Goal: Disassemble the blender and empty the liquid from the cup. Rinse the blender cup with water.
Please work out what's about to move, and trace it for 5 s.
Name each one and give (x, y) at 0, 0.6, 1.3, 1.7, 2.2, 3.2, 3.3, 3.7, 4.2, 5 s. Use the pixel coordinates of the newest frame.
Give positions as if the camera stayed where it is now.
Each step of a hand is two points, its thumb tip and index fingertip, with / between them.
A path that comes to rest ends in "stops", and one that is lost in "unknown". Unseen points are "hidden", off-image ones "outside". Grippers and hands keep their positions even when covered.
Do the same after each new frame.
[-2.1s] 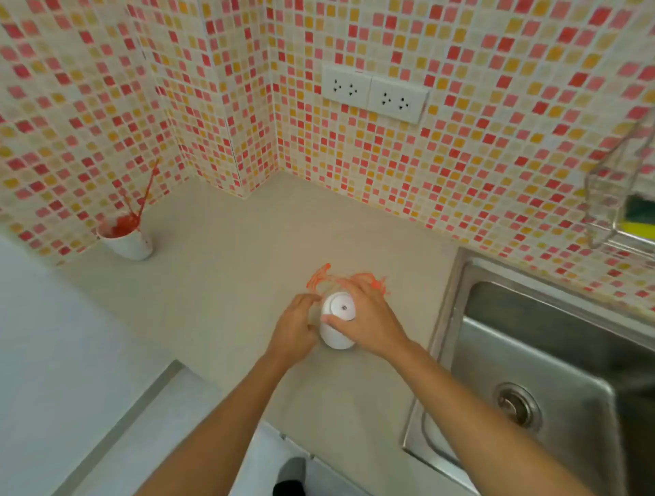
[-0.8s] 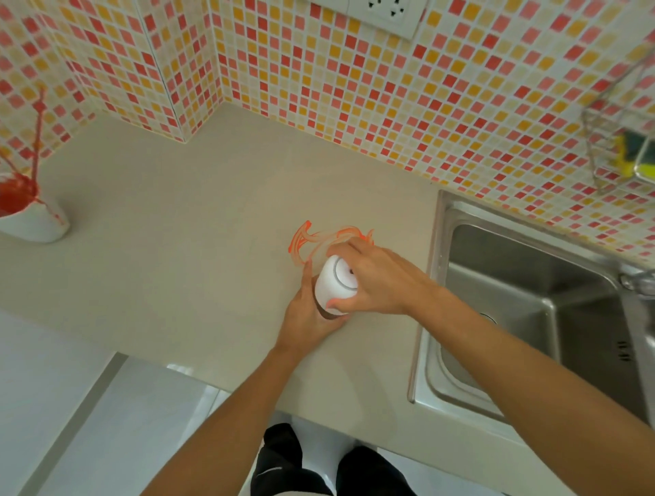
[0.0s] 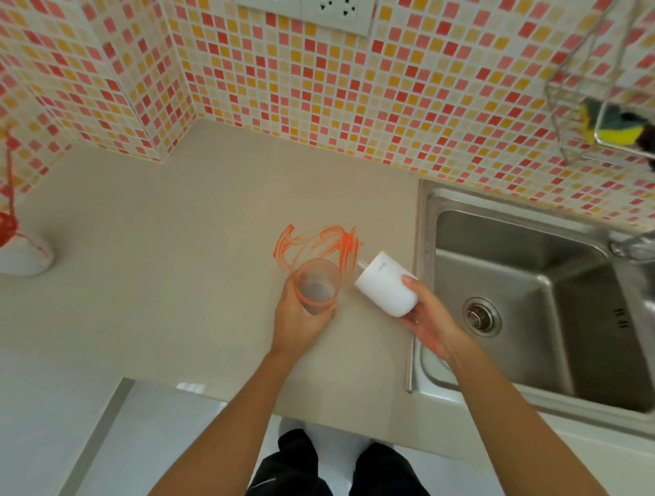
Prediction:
clear plastic blender cup: (317, 285) (312, 275) (410, 233) (504, 320) (486, 341) (550, 281) (581, 269) (629, 254) (650, 255) (649, 263)
left hand: (338, 304)/(306, 272) (338, 295)/(301, 262) (444, 258)/(395, 210) (511, 345)/(497, 301) (462, 363)/(487, 322) (544, 302)/(536, 265) (575, 288)/(567, 256) (634, 284)/(619, 241) outside/(654, 243) outside/(654, 248)
right hand: (401, 282)/(397, 281) (366, 321)/(387, 276) (486, 350)/(496, 323) (551, 371)/(555, 353) (542, 370)/(537, 356) (625, 298)/(647, 282) (651, 273)/outside (653, 259)/(652, 242) (629, 263)/(625, 248) (654, 251)/(640, 252)

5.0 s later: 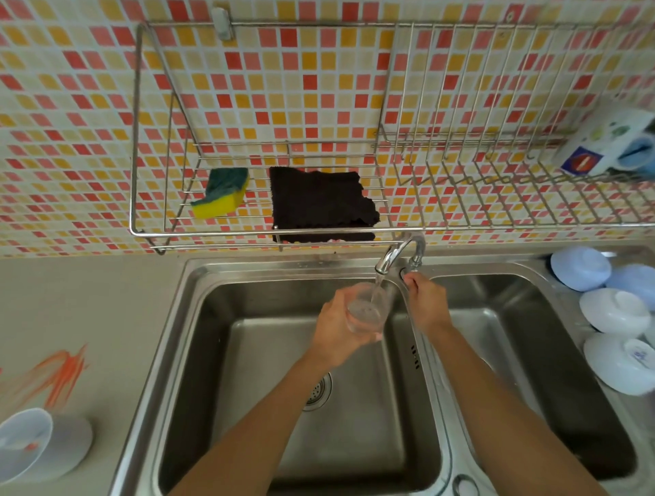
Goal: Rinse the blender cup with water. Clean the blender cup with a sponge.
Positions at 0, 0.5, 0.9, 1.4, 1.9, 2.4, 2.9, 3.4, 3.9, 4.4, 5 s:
clear plastic blender cup: (366, 309) (371, 312) (341, 321) (319, 330) (288, 378) (278, 388) (279, 387) (251, 389) (191, 309) (165, 320) (209, 334)
yellow and green sponge: (220, 193) (220, 193) (220, 193) (220, 193) (220, 193) (220, 193) (220, 193) (220, 193) (220, 193) (220, 180) (240, 331)
left hand: (382, 336)/(368, 290) (387, 342)/(370, 296) (358, 351)/(336, 307) (338, 358)/(315, 318) (300, 403)/(283, 357) (274, 411)/(272, 363) (272, 408)/(265, 364) (261, 404)/(232, 379) (204, 342)/(162, 291) (185, 352)/(146, 292) (221, 369)/(203, 305)
right hand: (410, 279)/(406, 280) (419, 280)/(414, 277) (426, 284)/(424, 275) (391, 347)/(406, 321) (373, 387)/(382, 355) (362, 408)/(367, 373) (344, 427)/(345, 426) (333, 399)/(334, 387) (191, 175)/(193, 173) (211, 203)/(244, 163) (231, 337)/(219, 305)

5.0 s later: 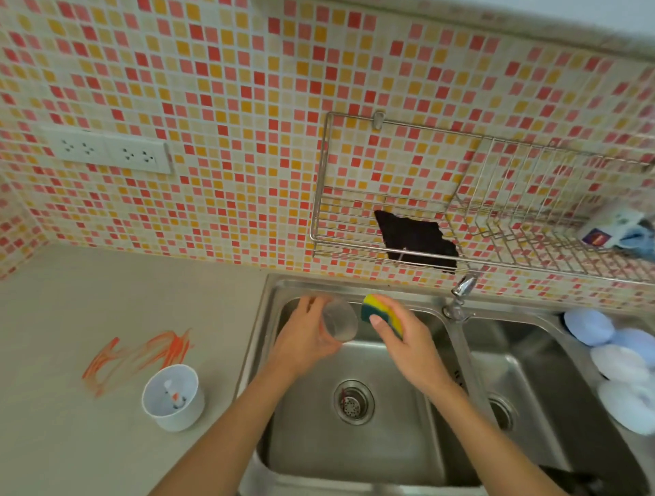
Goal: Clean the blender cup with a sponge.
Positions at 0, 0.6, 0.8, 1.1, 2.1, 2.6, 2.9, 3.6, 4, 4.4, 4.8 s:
clear plastic blender cup: (339, 320) (358, 321) (364, 320) (366, 321) (360, 327) (366, 327) (368, 326) (361, 330) (363, 327) (364, 323) (367, 316)
yellow and green sponge: (381, 314) (365, 333) (365, 336) (369, 335) (362, 351) (366, 340) (368, 337) (357, 350) (363, 343) (362, 342) (364, 327)
left hand: (345, 347)/(336, 298) (358, 343)/(356, 305) (363, 342)/(362, 305) (370, 346)/(366, 303) (353, 349)/(355, 306) (362, 349)/(360, 304) (381, 351)/(361, 308) (360, 351)/(362, 311) (359, 348)/(365, 310) (361, 347)/(367, 307) (368, 344)/(369, 293)
right hand: (374, 317)/(369, 294) (383, 347)/(364, 333) (381, 348)/(363, 334) (383, 344)/(372, 337) (375, 351)/(358, 341) (378, 358)/(369, 345) (383, 352)/(372, 343) (373, 354)/(354, 345) (379, 351)/(359, 344) (378, 347)/(359, 338) (381, 339)/(372, 335)

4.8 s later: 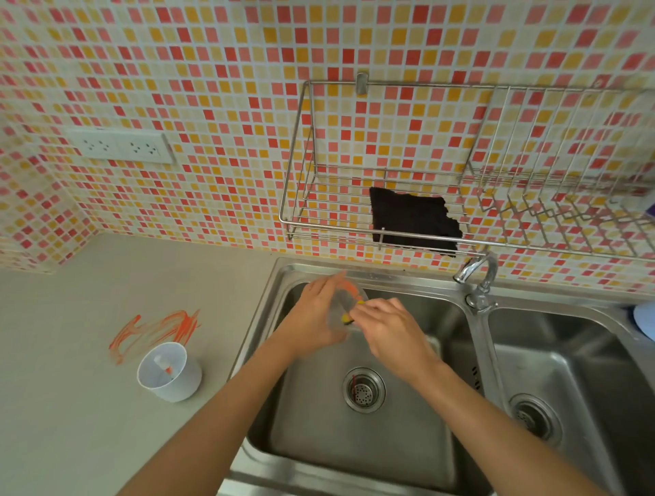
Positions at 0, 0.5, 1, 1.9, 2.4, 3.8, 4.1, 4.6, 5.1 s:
clear plastic blender cup: (347, 303) (343, 313) (346, 312) (341, 300) (339, 303) (334, 308) (339, 295) (331, 301) (324, 304)
yellow and green sponge: (351, 315) (342, 330) (341, 333) (344, 326) (341, 316) (340, 299) (337, 316) (337, 307) (326, 319)
left hand: (348, 332)/(350, 278) (343, 339)/(342, 294) (342, 339)/(348, 291) (339, 325)/(335, 277) (335, 324)/(339, 277) (329, 321)/(340, 278) (332, 317)/(340, 272) (328, 323)/(335, 275) (327, 330)/(321, 278)
right hand: (365, 328)/(353, 324) (361, 342)/(337, 334) (359, 339)/(338, 332) (348, 327)/(329, 314) (356, 328)/(333, 319) (365, 317)/(344, 308) (345, 321)/(326, 310) (355, 336)/(336, 322) (336, 331)/(315, 318)

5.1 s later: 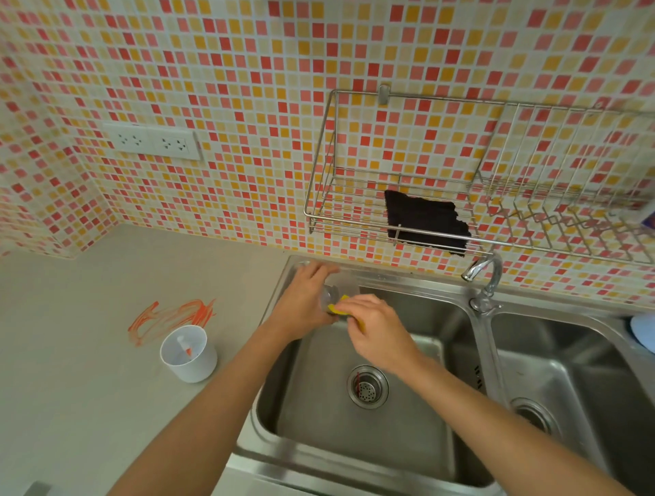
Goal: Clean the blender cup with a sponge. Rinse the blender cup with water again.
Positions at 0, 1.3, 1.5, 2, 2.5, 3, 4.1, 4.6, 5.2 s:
clear plastic blender cup: (341, 294) (308, 280) (309, 276) (323, 271) (389, 289) (441, 304) (456, 308) (450, 304) (422, 305)
yellow and green sponge: (342, 308) (359, 194) (364, 194) (341, 210) stops
left hand: (342, 317)/(339, 269) (311, 305)/(311, 255) (313, 302)/(314, 253) (331, 295)/(322, 246) (401, 314)/(386, 268) (453, 330)/(433, 282) (471, 331)/(448, 289) (466, 327)/(442, 284) (438, 325)/(413, 288)
right hand: (351, 318)/(333, 305) (361, 179)/(367, 179) (366, 178)/(373, 180) (352, 201)/(349, 183) (473, 302)/(491, 283) (482, 318)/(472, 302) (473, 315)/(464, 303) (473, 315)/(466, 304) (500, 308)/(493, 300)

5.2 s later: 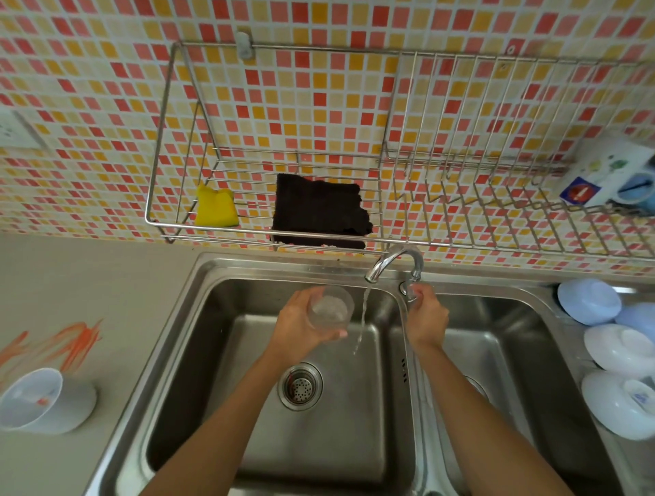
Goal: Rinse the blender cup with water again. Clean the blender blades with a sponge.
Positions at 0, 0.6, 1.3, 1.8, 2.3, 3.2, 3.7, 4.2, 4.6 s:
clear plastic blender cup: (330, 309) (295, 318) (237, 376) (223, 413) (199, 387) outside outside outside outside
left hand: (346, 332)/(322, 289) (310, 342)/(289, 298) (243, 400)/(234, 349) (205, 451)/(234, 401) (201, 423)/(235, 396) outside outside outside (16, 395)/(32, 379)
right hand: (421, 298)/(415, 288) (422, 302)/(413, 292) (273, 450)/(281, 429) (264, 461)/(275, 481) (264, 461)/(275, 485) (108, 405)/(123, 361) outside/(20, 377) outside/(13, 378) outside/(24, 374)

